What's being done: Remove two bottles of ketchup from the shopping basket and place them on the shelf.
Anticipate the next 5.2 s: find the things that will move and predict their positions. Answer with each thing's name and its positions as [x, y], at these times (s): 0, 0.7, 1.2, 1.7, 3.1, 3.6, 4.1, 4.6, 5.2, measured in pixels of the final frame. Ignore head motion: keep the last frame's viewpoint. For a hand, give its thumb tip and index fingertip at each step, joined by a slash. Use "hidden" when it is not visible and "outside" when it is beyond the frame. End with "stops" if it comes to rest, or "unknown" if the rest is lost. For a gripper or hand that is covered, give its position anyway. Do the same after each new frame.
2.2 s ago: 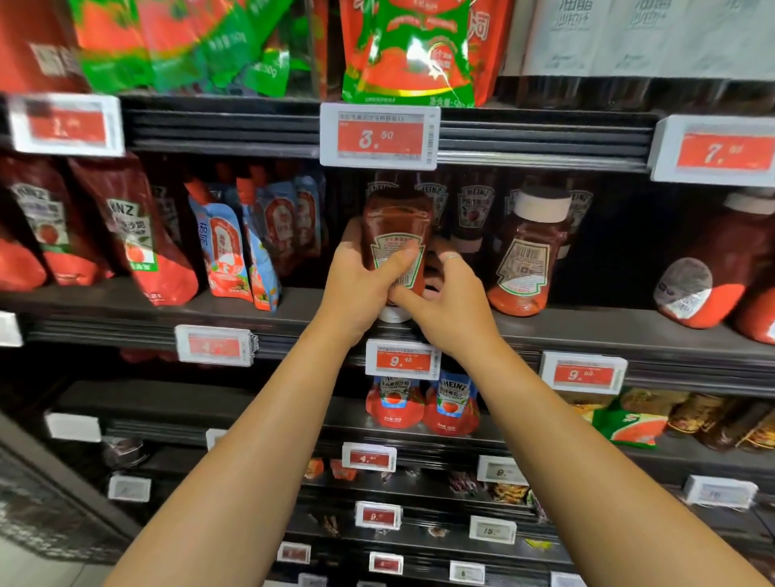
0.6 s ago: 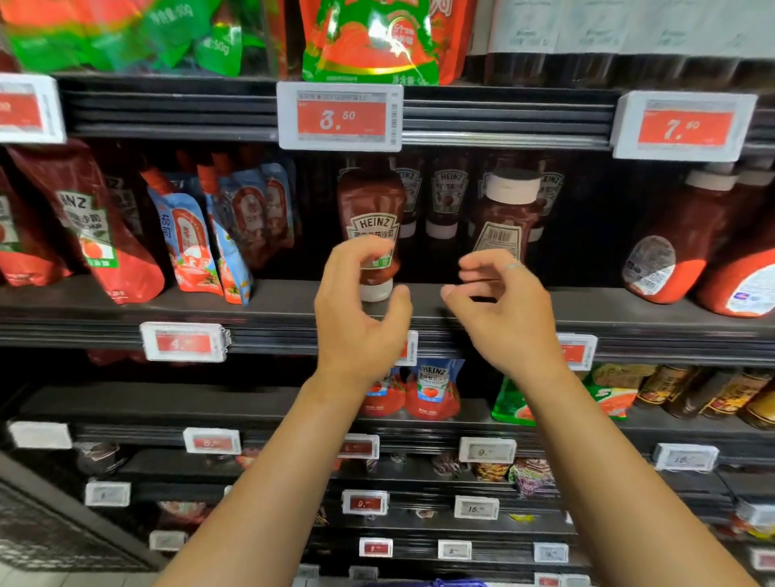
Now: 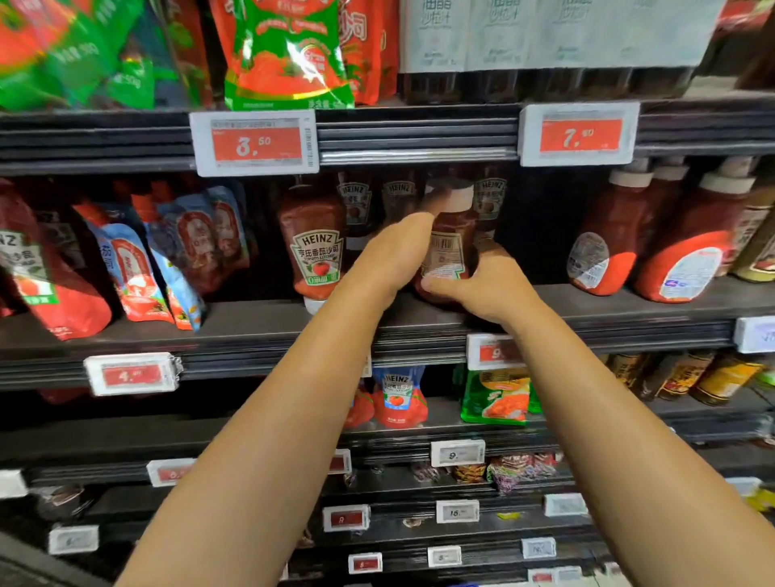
Heinz ketchup bottle: [315, 246] [315, 246] [315, 246] [315, 246] [297, 221] stops
Heinz ketchup bottle: [446, 242] [434, 279] [434, 257] [413, 252] [379, 220] [367, 217] [354, 220] stops
left hand: [449, 188]/[447, 234] [431, 256]/[441, 275] [444, 290]/[424, 263] [421, 294]/[394, 262] [311, 240]/[279, 170] [314, 249]/[284, 229] [321, 247]/[299, 226] [321, 247]/[295, 226] [301, 269]/[289, 259]
right hand: [420, 283]/[450, 245] [447, 275]/[434, 228] [421, 255]/[443, 235] [402, 273]/[422, 215] [366, 238]/[397, 209] [352, 255]/[373, 226] [341, 256]/[365, 222] [340, 256]/[363, 224] [421, 286]/[447, 262]

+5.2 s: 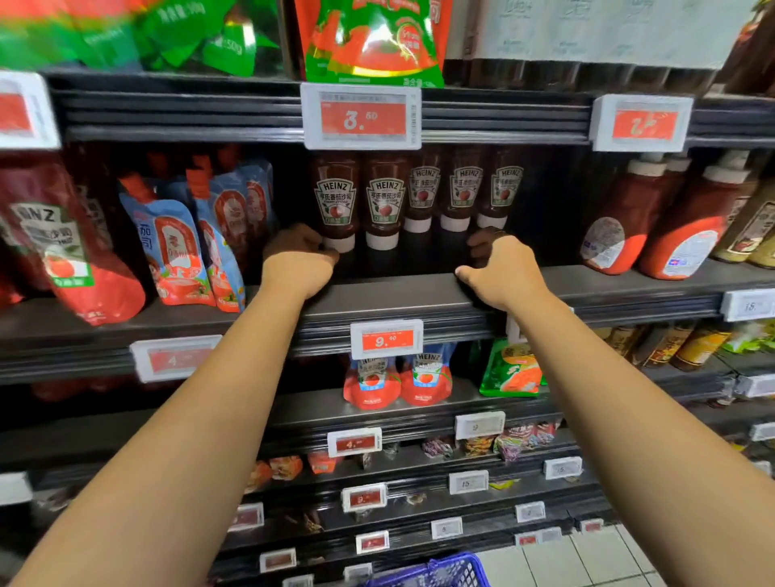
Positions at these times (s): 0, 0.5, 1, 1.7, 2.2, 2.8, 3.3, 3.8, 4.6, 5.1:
Heinz ketchup bottle: hidden hidden outside outside outside outside outside [488, 496] [378, 266] [404, 247]
Heinz ketchup bottle: hidden hidden outside outside outside outside outside [581, 490] [477, 230] [522, 204]
left hand: [333, 252]/[317, 242] [345, 330]/[346, 311] outside outside outside outside outside [511, 470]/[460, 430] [413, 238]/[375, 206] [418, 211]/[379, 208]
right hand: [455, 267]/[475, 245] [547, 336]/[541, 313] outside outside outside outside outside [554, 514]/[530, 471] [452, 256]/[466, 238] [462, 291]/[478, 241]

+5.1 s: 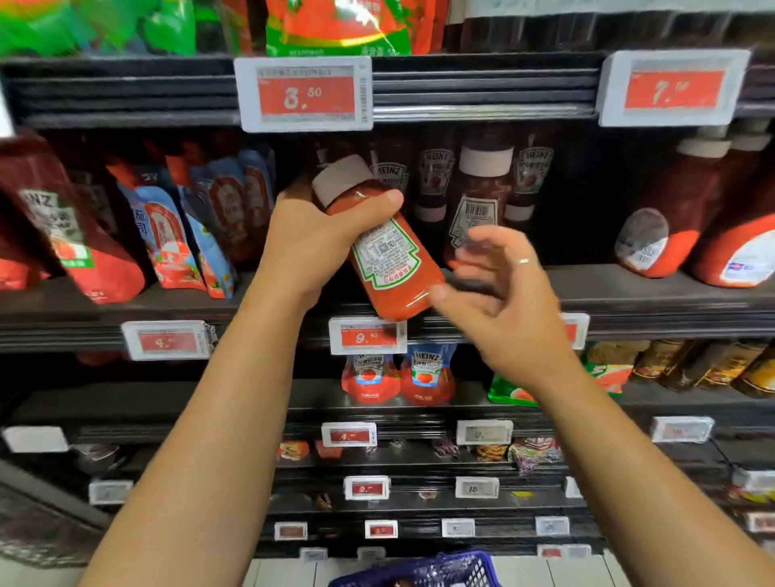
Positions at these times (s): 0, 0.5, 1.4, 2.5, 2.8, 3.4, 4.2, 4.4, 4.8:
Heinz ketchup bottle: [380, 240] [386, 220] [380, 222] [387, 220] [389, 218] [389, 218] [389, 218] [389, 218] [396, 216]
Heinz ketchup bottle: [477, 209] [477, 209] [477, 209] [477, 209] [477, 209] [505, 224] [507, 214] [495, 214] [493, 211]
left hand: [394, 200]/[365, 197] [375, 247]/[363, 214] [406, 251]/[359, 212] [379, 242]/[361, 209] [369, 255]/[362, 245] [452, 212]/[499, 256] [486, 275]/[480, 239] [412, 252]/[377, 217] [417, 253]/[391, 146]
right hand: [436, 292]/[466, 236] [403, 209]/[436, 168] [388, 244]/[397, 223] [410, 253]/[423, 213] [462, 239]/[503, 214] [486, 246]/[491, 191] [495, 207]/[509, 162] [482, 211]/[504, 168] [482, 229]/[513, 162]

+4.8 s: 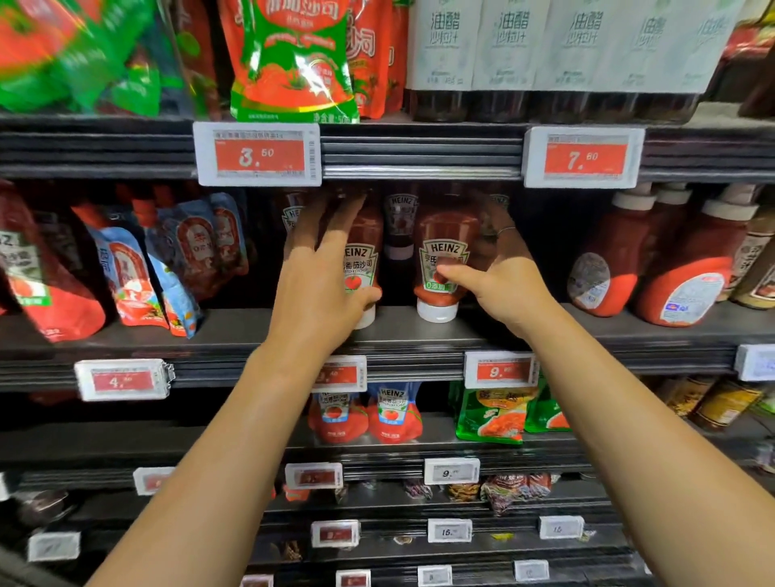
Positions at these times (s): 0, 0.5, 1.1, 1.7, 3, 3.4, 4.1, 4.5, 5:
Heinz ketchup bottle: [356, 258] [423, 236] [419, 228] stops
Heinz ketchup bottle: [444, 255] [471, 235] [467, 228] [465, 226] [459, 224] stops
left hand: [379, 293]/[350, 195] [415, 250]/[420, 180] [414, 240]/[411, 178] [374, 252]/[271, 220] [343, 385]/[350, 364] outside outside outside outside
right hand: [440, 271]/[467, 209] [464, 237]/[491, 192] [463, 232]/[489, 200] [414, 255]/[493, 210] [536, 377]/[529, 355] outside outside outside outside

